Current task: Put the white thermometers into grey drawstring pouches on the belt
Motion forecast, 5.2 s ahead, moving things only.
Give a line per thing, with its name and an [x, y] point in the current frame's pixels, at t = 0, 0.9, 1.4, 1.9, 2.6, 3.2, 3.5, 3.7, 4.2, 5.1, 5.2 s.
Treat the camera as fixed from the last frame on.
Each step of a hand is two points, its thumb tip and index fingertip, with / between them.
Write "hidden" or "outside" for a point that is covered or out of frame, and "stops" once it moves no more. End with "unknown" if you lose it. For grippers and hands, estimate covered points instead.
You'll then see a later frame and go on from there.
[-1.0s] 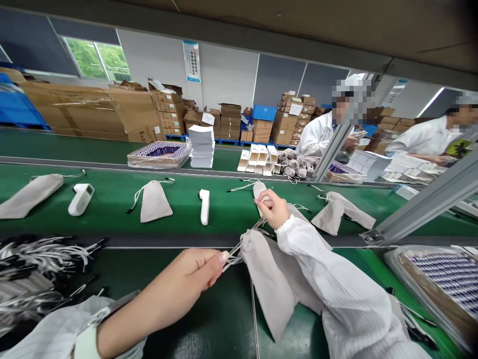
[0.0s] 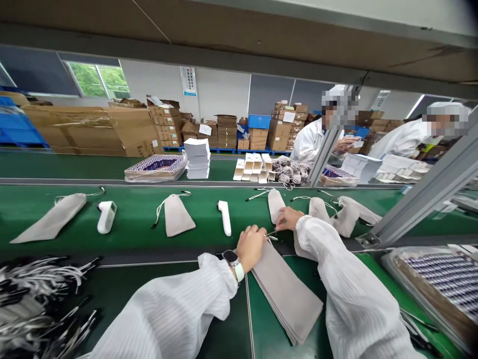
white thermometer: [225, 217] [225, 217] [225, 217] [225, 217] [225, 217] [280, 213] [258, 214] [245, 226] hidden hidden hidden
grey drawstring pouch: [305, 242] [305, 242] [305, 242] [305, 242] [308, 212] [395, 205] stops
grey drawstring pouch: [286, 289] [231, 323] [240, 316] [240, 318] [245, 318] [245, 318] [256, 320] [254, 318] [230, 310] [254, 297] [249, 238]
left hand: [265, 237]/[266, 238] [248, 256]/[246, 255] [245, 239]/[247, 245] [240, 237]/[242, 242] [235, 257]/[244, 240] [230, 264]/[235, 263] [237, 263]/[236, 268] [240, 266]/[238, 272] [225, 240]/[226, 247] [217, 238]/[207, 271] [223, 248]/[201, 282]

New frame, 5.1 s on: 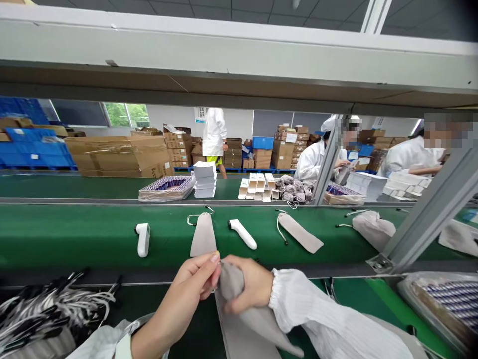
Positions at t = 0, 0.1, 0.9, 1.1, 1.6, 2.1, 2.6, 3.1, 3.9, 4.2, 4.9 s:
white thermometer: [243, 233] [243, 233] [261, 229] [264, 228] [268, 229] [255, 239] [249, 245] [252, 245] hidden hidden hidden
grey drawstring pouch: [250, 307] [248, 253] [354, 236] stops
grey drawstring pouch: [240, 339] [240, 339] [240, 339] [240, 339] [240, 339] [258, 337] [259, 339] [260, 335] [249, 325] [285, 301] [296, 225]
left hand: [220, 254]/[211, 286] [226, 264]/[205, 297] [230, 287]/[238, 283] [230, 286]/[235, 278] [231, 285]/[231, 289] [227, 290]/[232, 290] [231, 288]/[231, 295] [236, 281]/[233, 288] [231, 267]/[223, 281] [236, 284]/[221, 312] [232, 284]/[231, 265]
right hand: [232, 304]/[224, 267] [239, 279]/[235, 252] [264, 242]/[265, 231] [264, 238]/[265, 227] [259, 230]/[268, 211] [252, 235]/[262, 215] [247, 240]/[256, 221] [248, 235]/[255, 220] [244, 245]/[245, 244] [268, 224]/[264, 227] [288, 215]/[302, 201]

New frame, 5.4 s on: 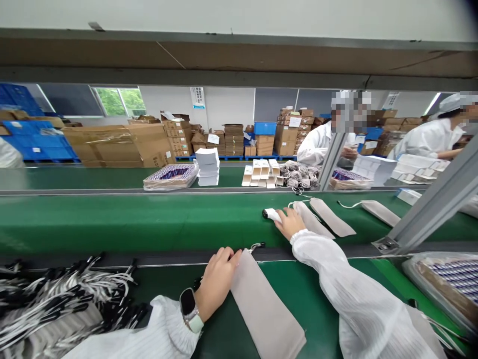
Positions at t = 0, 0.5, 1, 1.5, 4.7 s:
white thermometer: [274, 216] [269, 213] [248, 236] hidden hidden
grey drawstring pouch: [265, 307] [267, 307] [248, 311] [239, 307] hidden
left hand: [236, 262]/[243, 255] [243, 261]/[239, 269] [247, 259]/[241, 267] [243, 253]/[240, 264] outside
right hand: [281, 221]/[279, 211] [271, 211]/[277, 196] [252, 234]/[249, 217] [245, 248]/[247, 273] unknown

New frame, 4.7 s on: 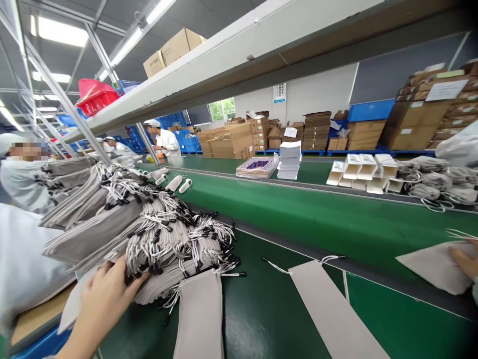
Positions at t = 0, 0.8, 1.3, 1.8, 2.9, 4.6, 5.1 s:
bundle of grey drawstring pouches: [123, 271] [125, 295] [126, 312] [253, 303] [351, 337] outside [343, 321]

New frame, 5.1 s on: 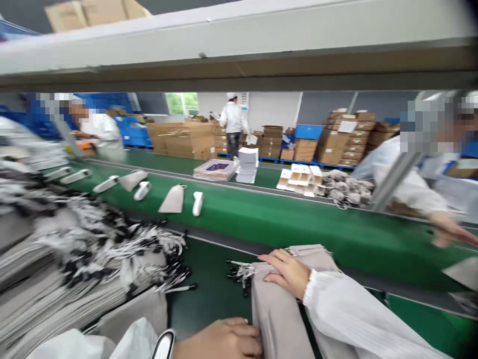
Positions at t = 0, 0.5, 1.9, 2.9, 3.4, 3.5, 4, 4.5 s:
white thermometer: [197, 203] [197, 203] [197, 203] [197, 203] [197, 203] [197, 203] [275, 216] [305, 203]
bundle of grey drawstring pouches: [282, 309] [279, 312] [257, 300] [299, 308] [288, 299] [289, 300] [309, 303] [309, 303]
left hand: outside outside/[167, 343] [253, 307]/[247, 264] unknown
right hand: [264, 279]/[258, 259] [266, 275]/[263, 257] [279, 279]/[262, 259] [295, 241]/[291, 230] [300, 249]/[293, 234] [298, 253]/[292, 241] [280, 223]/[284, 220] [302, 199]/[312, 183]

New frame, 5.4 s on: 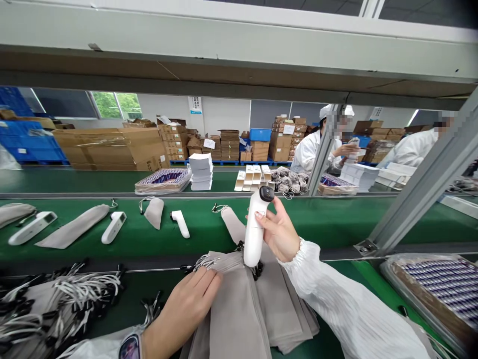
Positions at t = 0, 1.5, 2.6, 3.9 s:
white thermometer: [256, 225] [282, 215] hidden hidden
white thermometer: [181, 223] [181, 223] [181, 223] [269, 208]
grey drawstring pouch: [238, 311] [257, 296] [298, 213] [324, 224]
grey drawstring pouch: hidden hidden [240, 315] [244, 303]
left hand: [211, 284]/[223, 280] [262, 230]/[261, 242] [246, 269]/[248, 266] [249, 246]/[243, 259]
right hand: [259, 213]/[267, 192] [271, 216]/[266, 208] [297, 194]/[311, 186] [273, 200]/[282, 178]

